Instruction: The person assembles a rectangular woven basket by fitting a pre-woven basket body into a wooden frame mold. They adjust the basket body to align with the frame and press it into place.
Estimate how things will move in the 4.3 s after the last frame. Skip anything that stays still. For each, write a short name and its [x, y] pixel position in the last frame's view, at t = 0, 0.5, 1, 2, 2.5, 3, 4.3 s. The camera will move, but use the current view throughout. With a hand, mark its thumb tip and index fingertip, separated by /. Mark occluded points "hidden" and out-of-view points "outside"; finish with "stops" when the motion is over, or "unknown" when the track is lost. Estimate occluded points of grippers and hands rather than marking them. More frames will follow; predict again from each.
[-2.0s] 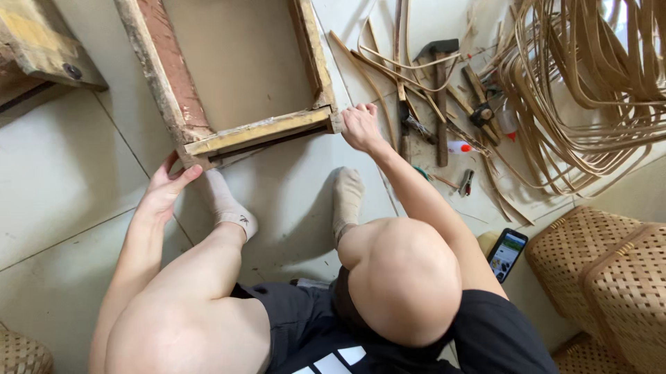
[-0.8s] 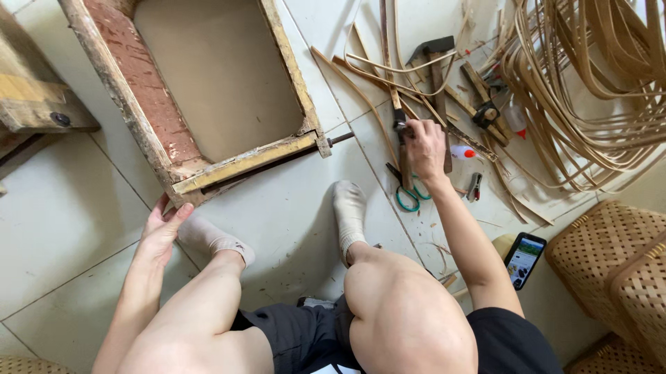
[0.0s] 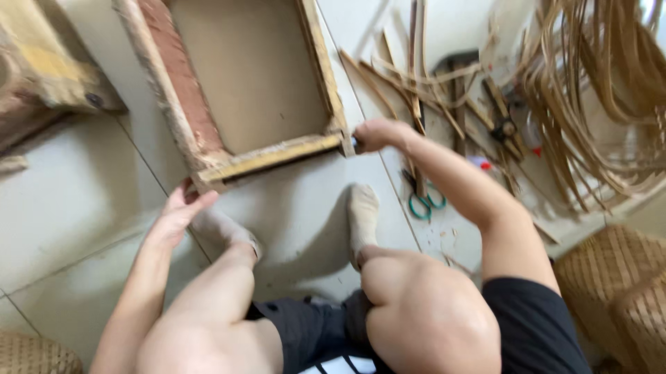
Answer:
open wooden box mold with reddish interior: [239, 69] [252, 73] [270, 110] [266, 119] [268, 109] [258, 99] [266, 117]
short metal socket wrench: [358, 141] hidden hidden hidden [430, 131] outside outside
left hand: [216, 194]/[204, 169] [233, 200]/[229, 205] [262, 252]/[260, 253] [255, 250]/[256, 248] [178, 168]/[169, 140] [140, 2]/[143, 15] [154, 16]/[137, 8]
right hand: [357, 149]/[359, 144] [370, 155]/[372, 152] [389, 192]/[387, 186] [381, 186]/[379, 182] [438, 146]/[432, 136] outside outside

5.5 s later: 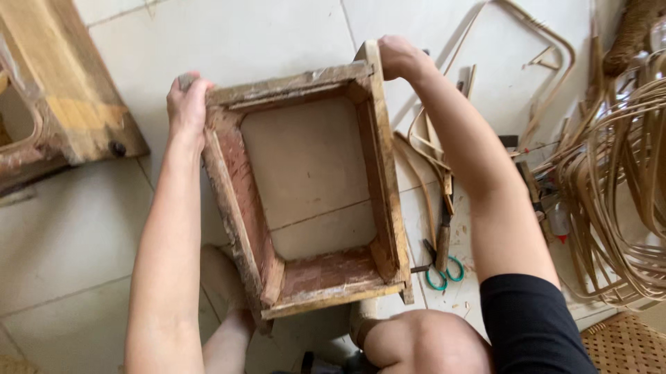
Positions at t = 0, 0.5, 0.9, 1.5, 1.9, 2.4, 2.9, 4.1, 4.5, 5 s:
short metal socket wrench: [418, 55] [418, 53] [416, 56] [413, 51] [422, 54] [419, 54] [406, 51] [398, 55] [393, 167] [432, 175]
wooden mold holding a woven basket: [47, 99] [47, 99] [47, 99] [47, 99] [47, 99] [47, 99] [47, 99] [61, 77] [63, 91] [44, 103]
left hand: [211, 84]/[200, 73] [209, 75]/[205, 79] [210, 79]/[205, 81] [210, 76]/[208, 80] [209, 73]/[207, 79] [208, 84]/[205, 82] [211, 81]/[207, 75] [156, 102]/[152, 96] [116, 153]/[106, 134] [233, 98]/[210, 65]
right hand: [358, 67]/[361, 66] [364, 63]/[374, 61] [370, 57]/[368, 48] [372, 56]/[372, 49] [365, 70]/[366, 60] [373, 63]/[375, 53] [370, 55]/[368, 43] [385, 47]/[383, 51] [390, 159]/[392, 151] [436, 189]/[442, 168]

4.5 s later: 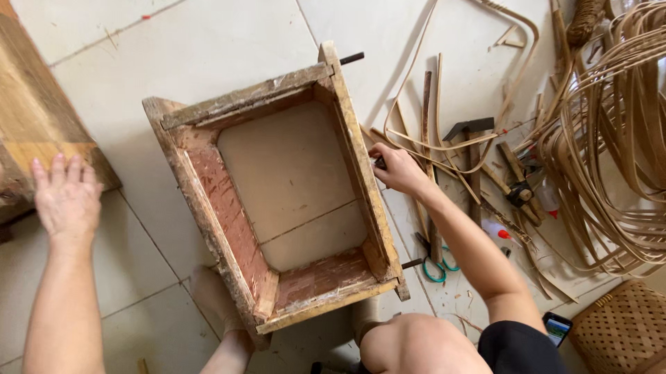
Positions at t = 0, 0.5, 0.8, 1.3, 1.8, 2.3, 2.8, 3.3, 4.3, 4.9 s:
open wooden box mold with reddish interior: [279, 194] [279, 194] [288, 185] [246, 188] [258, 231] [303, 227] [301, 226] [315, 194] stops
short metal socket wrench: [380, 163] [419, 166] [397, 185] [397, 185] [397, 185] hidden hidden hidden hidden hidden
wooden mold holding a woven basket: [31, 125] [33, 246] stops
rounded rectangular rattan hoop: hidden hidden hidden hidden hidden hidden hidden outside outside [309, 250]
left hand: [92, 185]/[79, 166] [203, 118]/[175, 87] [214, 105]/[181, 102] [125, 193]/[105, 206] [185, 310]/[156, 299] outside outside outside outside [244, 358]/[244, 350]
right hand: [370, 160]/[372, 152] [419, 185]/[423, 164] [414, 279]/[414, 280] [355, 214]/[347, 197] [356, 214]/[358, 193] [322, 285]/[315, 275] [316, 306]/[323, 290] [341, 306]/[333, 279] [363, 337]/[345, 325] [395, 321]/[362, 327]

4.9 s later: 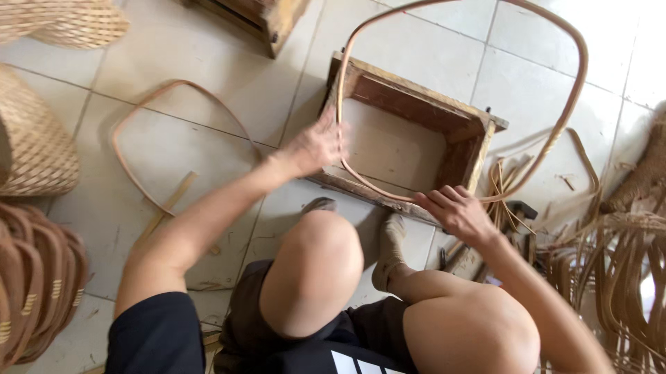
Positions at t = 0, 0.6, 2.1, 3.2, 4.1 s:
rounded rectangular rattan hoop: [460, 96] [426, 115] [412, 131] [408, 138] [416, 132]
left hand: [335, 154]/[339, 150] [342, 188]/[343, 153] [338, 185]/[337, 162] [340, 188]/[330, 168] [343, 196]/[331, 175]
right hand: [436, 209]/[417, 194] [402, 196]/[397, 187] [461, 202]/[473, 181] [445, 220]/[445, 220] [449, 84]/[450, 74]

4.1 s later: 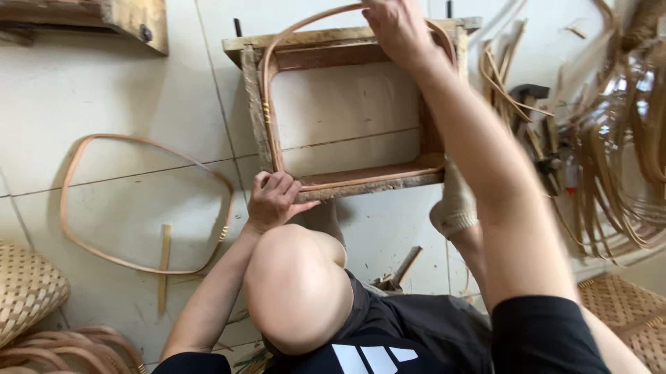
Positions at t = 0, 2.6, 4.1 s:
rounded rectangular rattan hoop: [359, 96] hidden [349, 123]
right hand: [370, 14]/[366, 2] [462, 160]/[439, 134] [335, 182]/[337, 175]

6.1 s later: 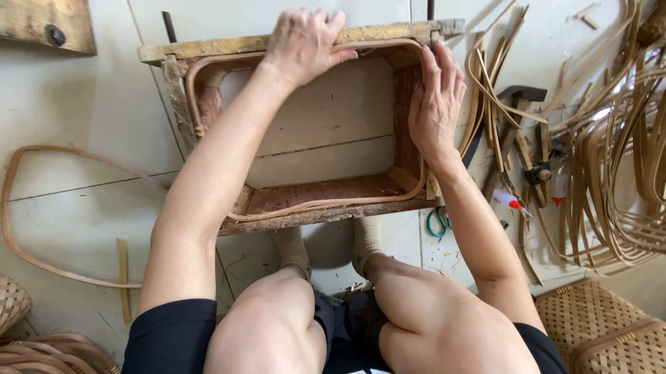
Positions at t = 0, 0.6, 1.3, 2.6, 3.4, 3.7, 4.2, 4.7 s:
open wooden box mold with reddish interior: [307, 127] [307, 127] [307, 127] [307, 127] [309, 83] [307, 103] [310, 114] [310, 114]
rounded rectangular rattan hoop: [94, 216] [94, 216] [94, 216] [94, 216] [94, 216] [94, 216] [94, 216] [68, 179]
left hand: [352, 59]/[325, 29] [349, 59]/[321, 29] [316, 52]/[318, 23] [198, 145]/[179, 124] [171, 121]/[162, 108] [195, 128]/[183, 116] [196, 213]/[180, 204] [223, 220]/[222, 213]
right hand: [422, 87]/[428, 48] [424, 85]/[429, 44] [326, 46]/[327, 11] [423, 115]/[420, 105] [466, 87]/[465, 74] [443, 108]/[441, 93] [455, 107]/[457, 97] [367, 113]/[354, 95]

